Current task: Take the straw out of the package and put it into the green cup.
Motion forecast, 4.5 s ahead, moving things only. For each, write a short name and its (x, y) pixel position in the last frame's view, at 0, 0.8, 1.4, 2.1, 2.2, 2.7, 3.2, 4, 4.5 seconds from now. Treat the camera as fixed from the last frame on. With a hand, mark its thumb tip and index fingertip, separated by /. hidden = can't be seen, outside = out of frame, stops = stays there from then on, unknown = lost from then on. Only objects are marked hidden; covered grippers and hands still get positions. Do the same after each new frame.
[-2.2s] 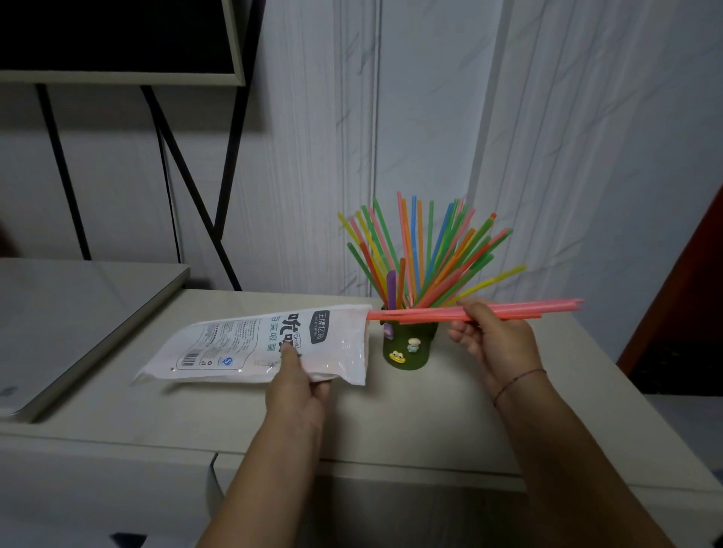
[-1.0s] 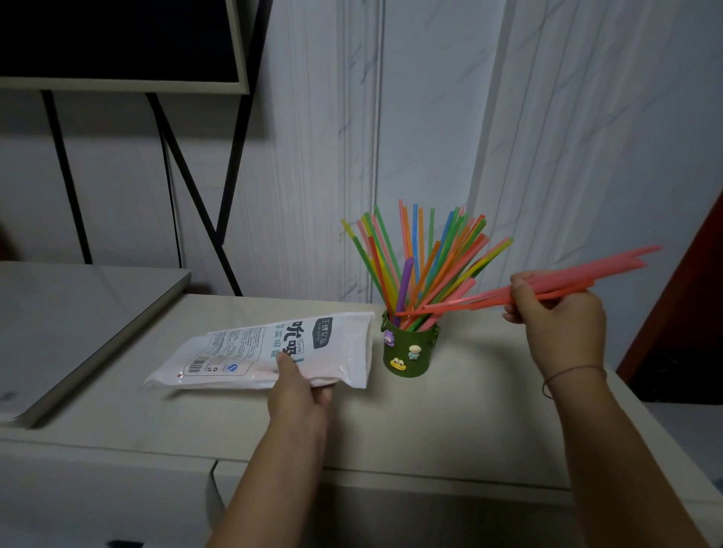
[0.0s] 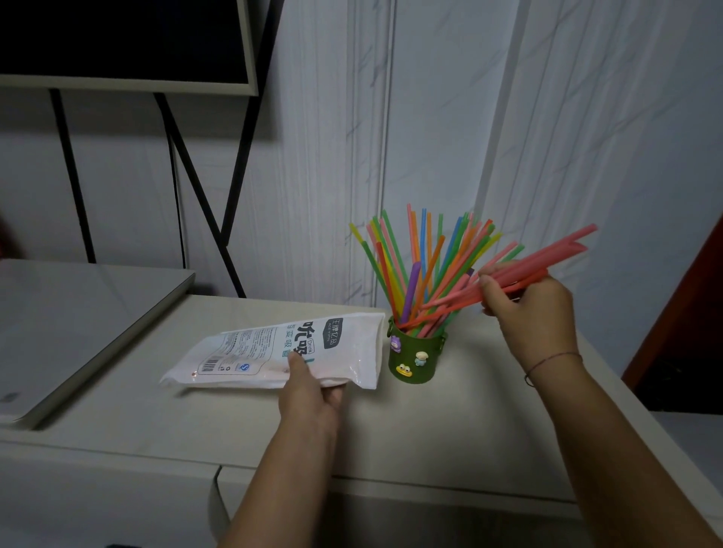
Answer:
white plastic straw package: (280, 353) (279, 352) (283, 350) (281, 350) (281, 350) (281, 351) (282, 351) (244, 325) (255, 313)
bunch of pink and red straws: (500, 279) (460, 291) (448, 302) (447, 291) (449, 285) (441, 296) (440, 304) (459, 308) (459, 308)
left hand: (304, 344)/(305, 342) (300, 341)/(302, 340) (303, 340)/(305, 339) (303, 340)/(303, 339) (302, 340)/(302, 339) (302, 339)/(304, 338) (303, 340)/(305, 340) (297, 323)/(301, 329) (318, 329)/(315, 334)
right hand: (485, 273)/(483, 268) (446, 293)/(447, 307) (421, 312)/(425, 312) (443, 287)/(449, 289) (448, 276)/(454, 281) (433, 302)/(436, 306) (442, 290)/(444, 296) (391, 360)/(368, 377) (374, 381)/(358, 386)

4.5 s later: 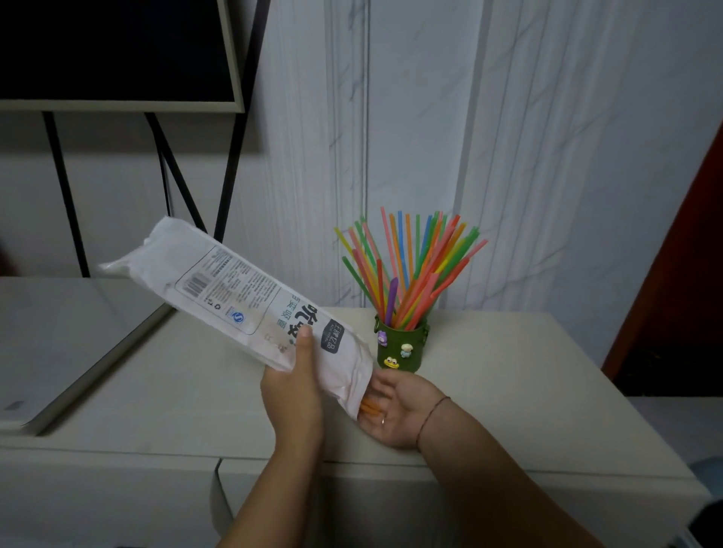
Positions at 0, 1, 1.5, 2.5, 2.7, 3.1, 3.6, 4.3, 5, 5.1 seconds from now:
white plastic straw package: (249, 311) (234, 363) (243, 358) (258, 356) (264, 355) (267, 355) (272, 357) (266, 358) (303, 351) (307, 352)
pair of orange straws: (368, 407) (366, 347) (441, 332) (451, 301) (441, 303) (438, 294) stops
single orange straw: hidden hidden hidden (366, 350) (371, 351) (375, 352) (385, 351) (445, 324) (455, 299) (447, 300)
left hand: (307, 324)/(305, 328) (271, 351)/(268, 349) (279, 348)/(277, 347) (296, 348)/(289, 348) (302, 347)/(295, 348) (306, 347)/(298, 347) (311, 349)/(302, 349) (308, 353)/(294, 351) (330, 357)/(324, 351) (330, 362)/(326, 353)
right hand: (362, 371)/(347, 376) (423, 333)/(422, 334) (452, 321)/(450, 323) (438, 296)/(431, 303) (427, 300)/(423, 310) (424, 312)/(431, 317) (397, 351)/(393, 350) (421, 324)/(416, 323) (431, 305)/(425, 313) (425, 309)/(419, 319)

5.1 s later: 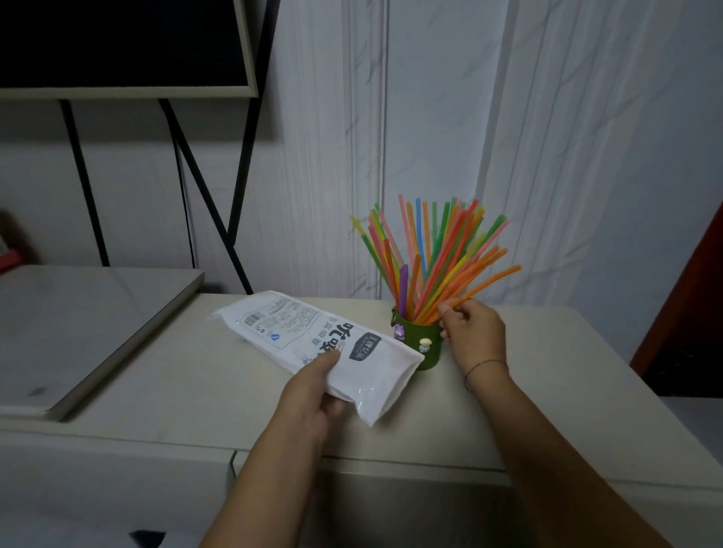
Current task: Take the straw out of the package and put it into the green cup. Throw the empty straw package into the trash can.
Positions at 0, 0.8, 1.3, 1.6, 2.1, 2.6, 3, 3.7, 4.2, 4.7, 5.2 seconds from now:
white plastic straw package: (322, 346) (361, 391) (357, 382) (355, 376) (357, 425) (364, 422) (372, 405) outside outside outside outside
left hand: (345, 356)/(341, 347) (367, 421)/(369, 405) (309, 372)/(323, 362) (307, 381)/(317, 374) (296, 379)/(310, 370) (334, 394)/(341, 391) (349, 389)/(353, 384) (721, 477)/(704, 459) outside outside outside
right hand: (445, 303)/(439, 313) (379, 369)/(369, 364) (388, 359)/(375, 347) (387, 363)/(372, 347) (389, 363)/(375, 365) (387, 354)/(385, 332) (394, 372)/(385, 359) outside outside outside outside

